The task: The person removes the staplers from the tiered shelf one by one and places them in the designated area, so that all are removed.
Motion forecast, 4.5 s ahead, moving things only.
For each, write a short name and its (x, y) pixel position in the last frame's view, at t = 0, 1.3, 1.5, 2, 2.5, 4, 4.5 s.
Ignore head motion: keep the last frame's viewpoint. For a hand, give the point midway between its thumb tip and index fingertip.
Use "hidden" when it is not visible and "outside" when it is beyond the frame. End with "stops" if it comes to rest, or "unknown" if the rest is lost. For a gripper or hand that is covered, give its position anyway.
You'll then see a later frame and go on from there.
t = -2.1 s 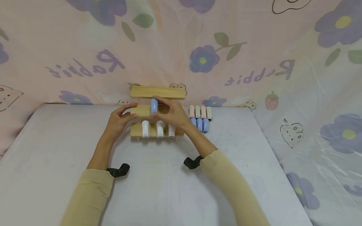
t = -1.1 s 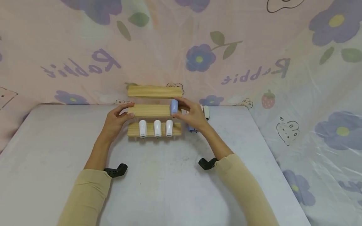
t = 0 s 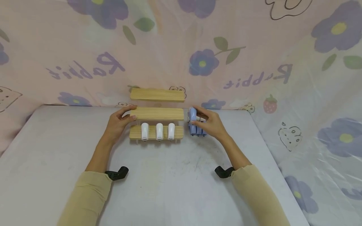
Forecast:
blue mini stapler: (193, 115) (210, 125) (211, 126) stops
right hand: (194, 115) (212, 125) (213, 125) (212, 127) (211, 128) (199, 128) (185, 131)

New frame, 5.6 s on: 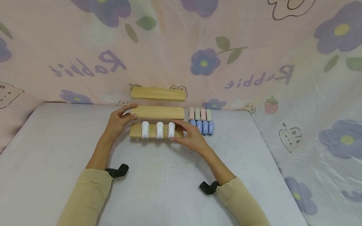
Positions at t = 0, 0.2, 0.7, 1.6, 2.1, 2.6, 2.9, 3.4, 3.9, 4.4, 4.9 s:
white mini stapler: (171, 130) (171, 130) (177, 131) (192, 135) (198, 139) stops
right hand: (172, 131) (172, 131) (178, 131) (194, 136) (200, 140) (199, 141) (199, 141) (201, 139) (198, 132) (183, 131) (170, 130)

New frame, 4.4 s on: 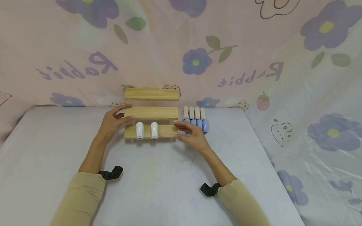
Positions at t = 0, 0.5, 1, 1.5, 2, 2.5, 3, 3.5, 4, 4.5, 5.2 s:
white mini stapler: (154, 131) (154, 131) (154, 131) (154, 130) (155, 128) (162, 129) (172, 129) (179, 130) (187, 130) (195, 134) (199, 138)
right hand: (177, 130) (164, 130) (156, 130) (154, 131) (156, 129) (163, 128) (173, 129) (180, 130) (190, 131) (198, 134) (202, 138)

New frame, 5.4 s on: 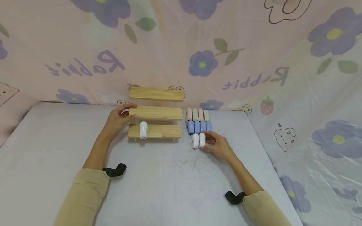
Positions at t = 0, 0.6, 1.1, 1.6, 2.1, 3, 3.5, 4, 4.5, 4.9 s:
right hand: (204, 140) (204, 141) (207, 137) (199, 131) (187, 127) (167, 127) (155, 129) (147, 129) (141, 129) (141, 130)

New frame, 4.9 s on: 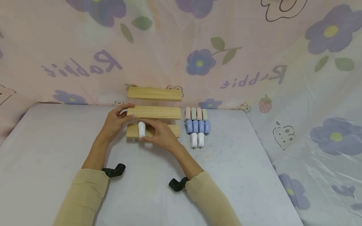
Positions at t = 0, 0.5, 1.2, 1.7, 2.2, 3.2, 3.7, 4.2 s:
white mini stapler: (142, 129) (146, 127) (157, 128) (166, 129) (174, 131) (193, 134) (202, 136) (209, 135)
right hand: (139, 130) (145, 128) (156, 129) (165, 129) (174, 131) (194, 134) (204, 136) (210, 136)

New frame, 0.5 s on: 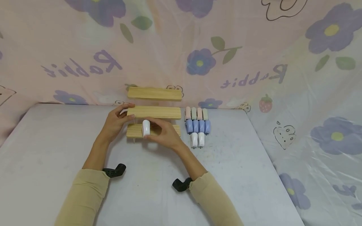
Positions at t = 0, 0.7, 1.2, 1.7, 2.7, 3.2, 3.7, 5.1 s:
white mini stapler: (146, 127) (157, 128) (166, 129) (175, 131) (194, 134) (203, 135) (209, 135) (208, 139)
right hand: (145, 128) (156, 129) (165, 129) (174, 131) (194, 134) (204, 136) (210, 136) (208, 140)

